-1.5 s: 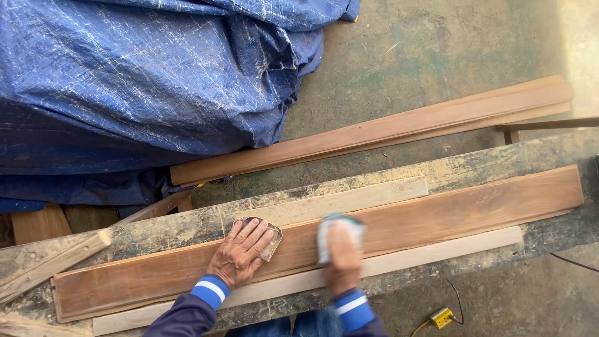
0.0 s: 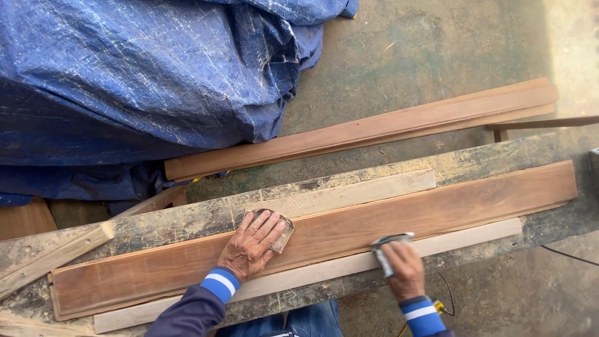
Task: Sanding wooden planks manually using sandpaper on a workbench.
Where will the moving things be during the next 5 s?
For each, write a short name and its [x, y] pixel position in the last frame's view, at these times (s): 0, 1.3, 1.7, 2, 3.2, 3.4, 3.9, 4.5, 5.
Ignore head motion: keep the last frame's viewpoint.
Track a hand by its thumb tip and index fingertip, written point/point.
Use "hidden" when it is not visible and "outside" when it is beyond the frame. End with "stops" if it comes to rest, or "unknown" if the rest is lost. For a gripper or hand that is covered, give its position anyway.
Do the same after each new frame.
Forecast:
folded blue-white sandpaper: [389, 251] [323, 264] [353, 255] [215, 286] [237, 283] [317, 260] [252, 252] [285, 238] [258, 259]
worn brown sanding pad: [274, 229] [275, 226] [199, 237] [193, 238] [187, 241] stops
left hand: [276, 250]/[283, 222] [274, 248]/[283, 218] [206, 255]/[214, 231] [194, 256]/[200, 232] [191, 258]/[196, 234] [192, 257]/[195, 234] [191, 256]/[195, 232] [190, 258]/[193, 233] [194, 260]/[199, 239]
right hand: [382, 256]/[383, 245] [322, 275]/[312, 257] [346, 266]/[339, 252] [221, 296]/[214, 282] [236, 296]/[228, 285] [318, 266]/[315, 256] [260, 259]/[253, 243] [287, 246]/[279, 234] [264, 262]/[257, 250]

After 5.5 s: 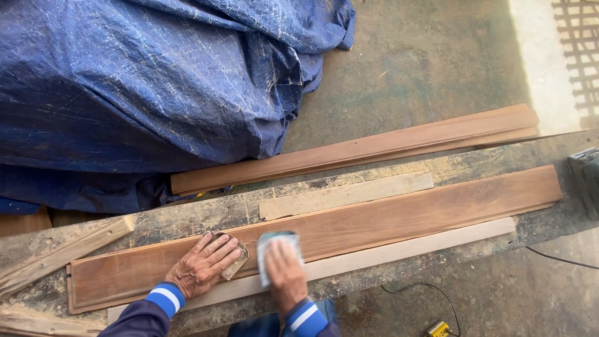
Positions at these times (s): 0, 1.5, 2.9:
folded blue-white sandpaper: [278, 254] [363, 225] [353, 221]
right hand: [290, 258]/[284, 240] [355, 230]/[361, 218] [353, 227]/[351, 215]

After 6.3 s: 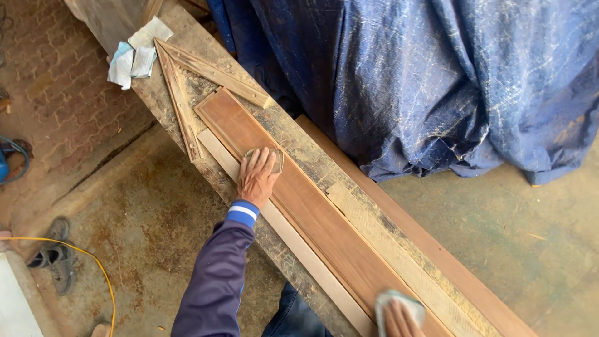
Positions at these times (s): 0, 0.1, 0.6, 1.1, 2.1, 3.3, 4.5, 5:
folded blue-white sandpaper: [398, 310] [364, 277] [354, 245] [292, 189] [364, 259] [326, 210] [274, 164] [306, 198]
worn brown sanding pad: [266, 160] [264, 156] [265, 155] [262, 156] [266, 153] [245, 131] stops
left hand: [278, 173]/[272, 152] [277, 169]/[271, 148] [276, 168]/[269, 144] [275, 170]/[267, 146] [276, 168]/[269, 143] [253, 147]/[249, 122] stops
right hand: [381, 309]/[375, 295] [359, 288]/[353, 270] [349, 262]/[345, 241] [293, 207]/[294, 193] [362, 268]/[355, 245] [326, 221]/[320, 206] [281, 179]/[278, 168] [305, 211]/[302, 191]

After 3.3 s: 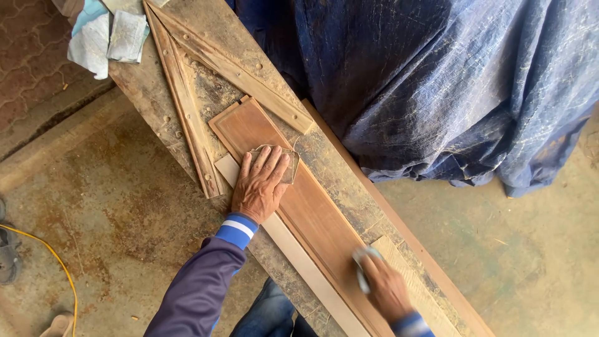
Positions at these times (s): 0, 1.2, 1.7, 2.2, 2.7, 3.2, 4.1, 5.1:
folded blue-white sandpaper: [365, 264] [307, 201] [339, 243] [359, 296] [330, 263] [292, 226] [353, 302] [305, 237]
right hand: [364, 275]/[359, 259] [315, 221]/[313, 209] [336, 257]/[335, 235] [360, 297]/[351, 281] [328, 273]/[327, 257] [296, 243]/[295, 229] [348, 301]/[344, 282] [310, 262]/[309, 243]

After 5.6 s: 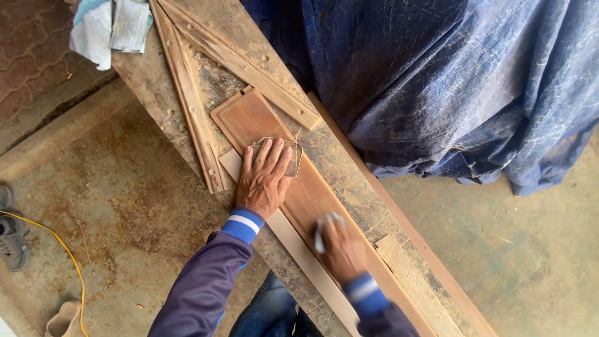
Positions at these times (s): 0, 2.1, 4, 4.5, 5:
folded blue-white sandpaper: [327, 229] outside hidden hidden outside
worn brown sanding pad: [279, 156] [339, 243] [384, 319] outside [331, 246]
left hand: [289, 174]/[288, 146] [351, 256]/[355, 244] [391, 334]/[404, 328] outside [341, 258]/[339, 237]
right hand: [325, 245]/[327, 226] outside unknown

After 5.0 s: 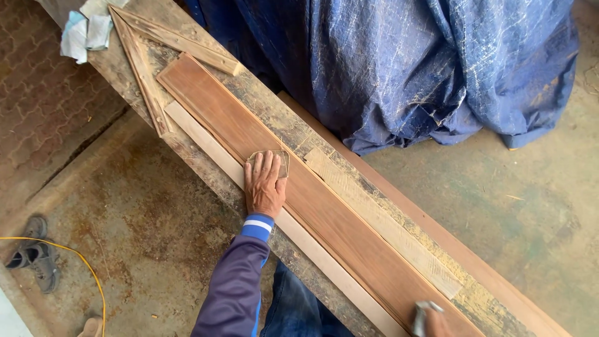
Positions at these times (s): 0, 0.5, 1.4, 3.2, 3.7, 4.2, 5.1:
folded blue-white sandpaper: [426, 315] [366, 263] outside hidden hidden hidden [213, 96]
worn brown sanding pad: [271, 165] [276, 164] [407, 298] [264, 152] [255, 157] [118, 36] [121, 20]
left hand: [284, 177]/[277, 156] [289, 178]/[281, 155] [395, 299]/[407, 279] [262, 162]/[272, 149] [250, 164]/[261, 157] [121, 43]/[132, 34] [112, 34]/[128, 18]
right hand: [406, 321]/[409, 293] [363, 271]/[360, 254] outside/[459, 323] unknown

